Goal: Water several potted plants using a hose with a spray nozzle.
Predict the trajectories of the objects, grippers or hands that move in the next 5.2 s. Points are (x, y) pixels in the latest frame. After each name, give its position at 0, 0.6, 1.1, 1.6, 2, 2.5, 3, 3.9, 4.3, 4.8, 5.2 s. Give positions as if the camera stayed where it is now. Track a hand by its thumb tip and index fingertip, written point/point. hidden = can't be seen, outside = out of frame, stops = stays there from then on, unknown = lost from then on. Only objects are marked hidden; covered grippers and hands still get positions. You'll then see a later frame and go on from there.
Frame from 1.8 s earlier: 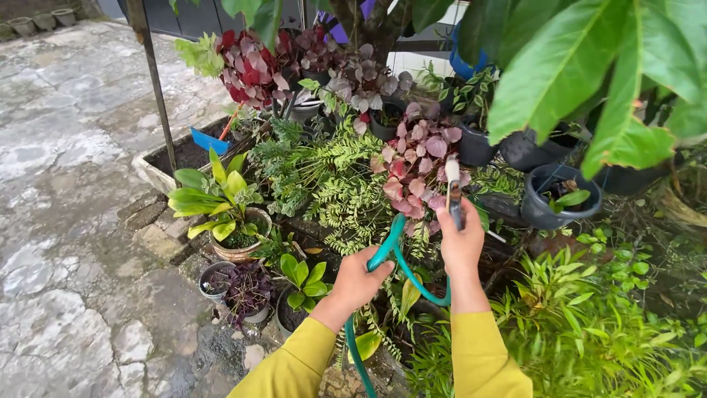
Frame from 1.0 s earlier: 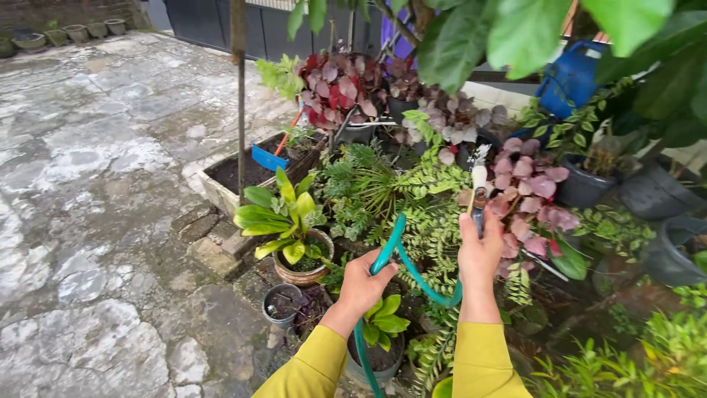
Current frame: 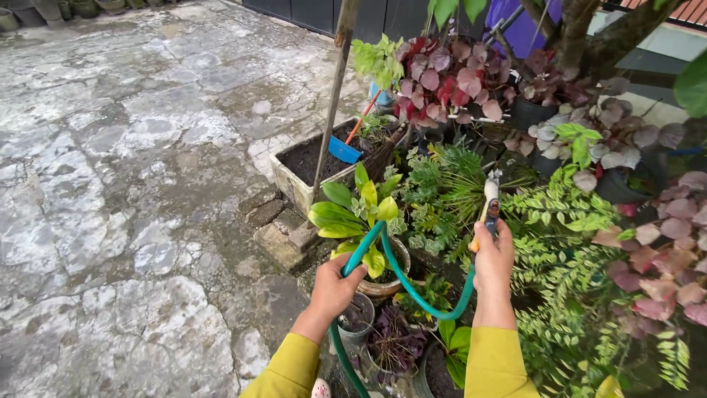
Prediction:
green garden hose: (377, 230) (325, 174) (344, 163) (301, 101) (330, 114) (344, 100) (345, 102) (368, 120) (368, 118) (382, 123) (379, 126)
orange and white spray nozzle: (490, 209) (433, 161) (461, 168) (431, 159) (415, 113) (415, 52) (422, 59) (478, 94) (532, 120) (649, 129) (604, 130)
left hand: (364, 268)/(360, 265) (313, 205)/(311, 202) (328, 185)/(325, 189) (281, 112)/(278, 108) (310, 130)/(314, 125) (327, 118)/(329, 114) (327, 120)/(328, 115) (347, 139)/(350, 135) (342, 137)/(345, 133) (346, 140)/(352, 134) (348, 140)/(353, 134)
right hand: (478, 224)/(489, 218) (423, 172)/(431, 169) (450, 176)/(461, 177) (419, 165)/(431, 164) (404, 127)/(418, 120) (415, 48)/(415, 58) (423, 54)/(423, 66) (482, 90)/(479, 96) (548, 102)/(543, 106) (657, 127)/(643, 133) (613, 126)/(606, 132)

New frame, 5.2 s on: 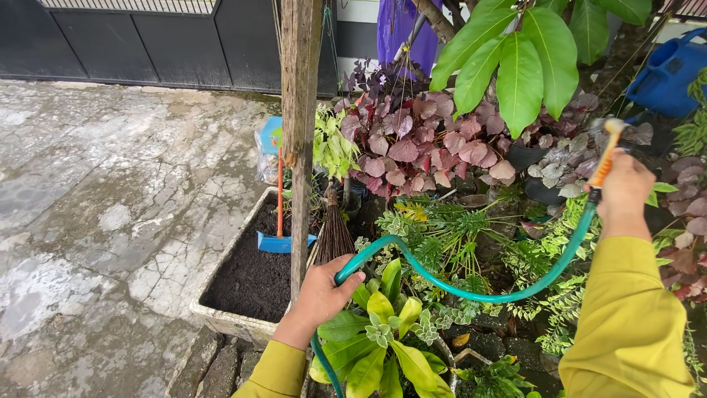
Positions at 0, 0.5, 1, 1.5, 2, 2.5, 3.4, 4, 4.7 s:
green garden hose: (392, 239) (340, 223) (332, 222) (410, 228) (411, 228) (357, 223) (389, 236) (417, 223) (420, 223)
orange and white spray nozzle: (606, 155) (422, 127) (404, 142) (614, 173) (543, 165) (415, 145) (411, 122) (442, 130) (445, 134)
left hand: (362, 276)/(358, 259) (333, 266)/(325, 246) (328, 261)/(319, 244) (377, 264)/(375, 249) (388, 265)/(385, 249) (354, 254)/(351, 238) (408, 148)/(410, 137) (426, 138)/(425, 129) (432, 136)/(433, 137)
right hand: (618, 150)/(607, 155) (425, 125)/(421, 137) (407, 144)/(404, 145) (624, 169)/(613, 172) (551, 161)/(542, 166) (418, 149)/(416, 144) (415, 134)/(409, 136) (429, 134)/(430, 139) (434, 142)/(433, 146)

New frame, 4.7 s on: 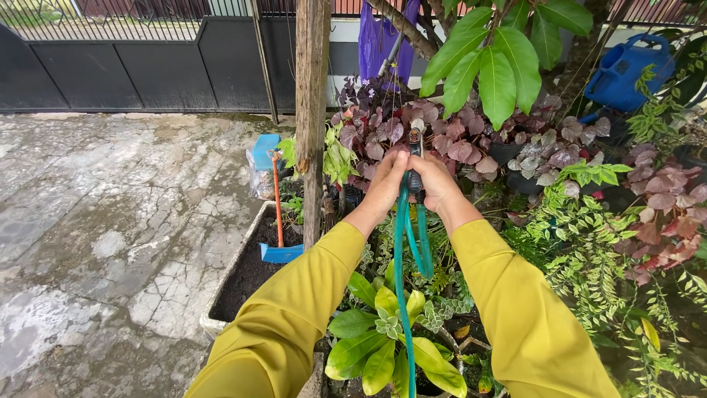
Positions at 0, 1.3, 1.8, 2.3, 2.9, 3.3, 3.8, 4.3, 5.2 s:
green garden hose: (399, 238) (398, 294) (393, 308) (299, 297) (135, 287) (20, 215) (138, 236) (159, 188) (230, 161)
orange and white spray nozzle: (415, 149) (428, 190) (411, 211) (373, 204) (340, 196) (328, 177) (329, 188) (330, 152) (367, 174)
left hand: (403, 152)/(404, 152) (397, 236)/(399, 253) (389, 265)/(382, 258) (294, 301)/(293, 292) (69, 332)/(69, 321) outside (95, 261)/(94, 264) (120, 211)/(120, 216) (197, 171)/(199, 174)
right hand: (405, 157)/(406, 160) (416, 192)/(422, 202) (403, 226)/(411, 225) (366, 222)/(370, 218) (325, 211)/(333, 201) (323, 190)/(323, 184) (322, 186)/(329, 190) (322, 160)/(327, 160) (359, 173)/(365, 176)

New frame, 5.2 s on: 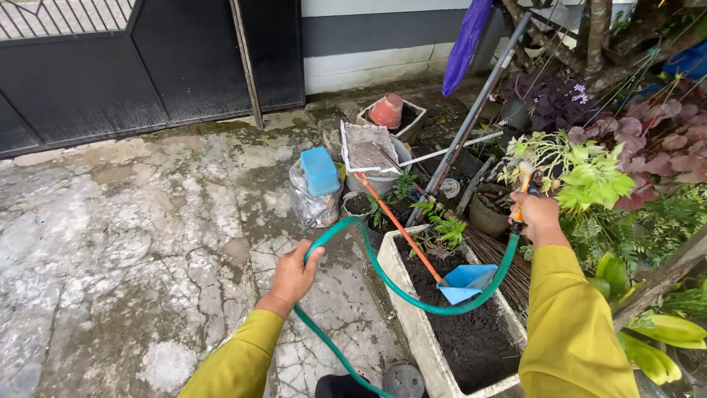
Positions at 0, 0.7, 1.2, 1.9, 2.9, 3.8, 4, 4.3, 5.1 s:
green garden hose: (358, 221) (399, 151) (414, 161) (416, 163) (427, 180) (441, 201) (439, 197) (455, 189) (487, 193)
orange and white spray nozzle: (524, 192) (573, 82) (584, 102) (586, 95) (623, 126) (603, 187) (596, 163) (586, 131) (568, 141)
left hand: (320, 248)/(312, 249) (376, 184)/(371, 186) (391, 181)/(387, 183) (396, 188)/(392, 193) (403, 204)/(398, 207) (415, 215)/(411, 219) (422, 213)/(416, 217) (447, 192)/(441, 196) (548, 168)/(543, 174)
right hand: (513, 193)/(516, 194) (559, 91)/(565, 95) (573, 104)/(578, 111) (573, 98)/(579, 105) (612, 123)/(613, 134) (593, 183)/(594, 193) (586, 162)/(583, 171) (574, 131)/(576, 142) (555, 139)/(556, 155)

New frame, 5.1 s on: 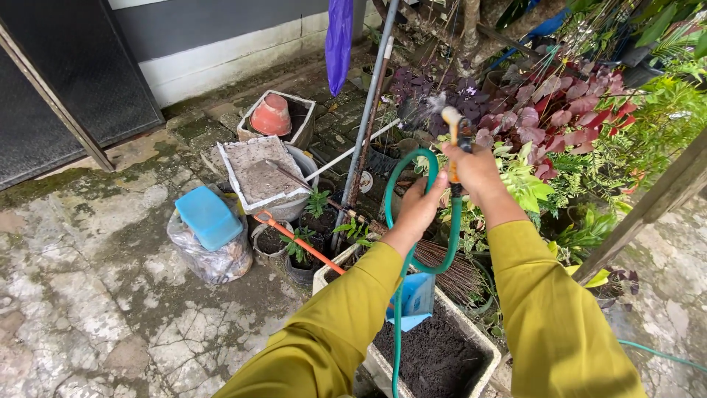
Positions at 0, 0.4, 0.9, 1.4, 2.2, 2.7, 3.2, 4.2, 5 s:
green garden hose: (390, 216) (397, 284) (337, 248) (397, 254) (342, 276) (330, 280) (335, 284) (373, 267) (428, 219)
orange and white spray nozzle: (456, 140) (408, 197) (388, 211) (391, 221) (342, 219) (342, 212) (361, 223) (419, 183) (442, 123)
left hand: (444, 177)/(441, 177) (392, 195)/(415, 211) (320, 192)/(333, 200) (343, 218)/(341, 220) (347, 215)/(352, 226) (344, 234)/(345, 238) (348, 237)/(368, 232) (398, 217)/(392, 194) (441, 125)/(442, 140)
right hand: (443, 143)/(448, 156) (398, 191)/(414, 199) (382, 211)/(382, 221) (386, 225)/(396, 235) (334, 199)/(337, 211) (352, 166)/(346, 176) (377, 201)/(369, 180) (422, 177)/(413, 190) (445, 125)/(449, 150)

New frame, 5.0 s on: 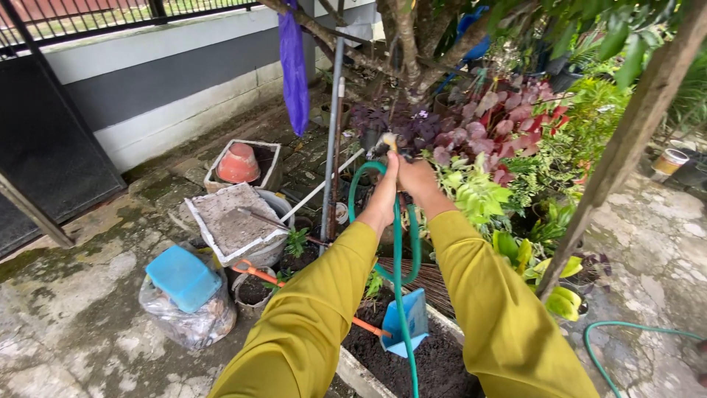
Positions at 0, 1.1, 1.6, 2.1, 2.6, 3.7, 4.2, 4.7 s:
green garden hose: (398, 243) (408, 247) (416, 254) (428, 250) (403, 255) (394, 241) (393, 235) (389, 233)
orange and white spray nozzle: (393, 153) (422, 153) (426, 165) (439, 155) (455, 157) (422, 132) (426, 94) (431, 99)
left hand: (392, 155)/(397, 167) (429, 151)/(422, 157) (440, 162)/(432, 167) (418, 136)/(437, 151) (412, 193)/(416, 198) (396, 181)/(399, 188) (373, 194)/(381, 196) (374, 205)/(378, 207)
right hand: (396, 154)/(405, 176) (404, 161)/(403, 164) (410, 166)/(414, 173) (429, 144)/(423, 154) (442, 151)/(446, 162) (410, 141)/(416, 143) (416, 107)/(421, 107) (424, 117)/(429, 112)

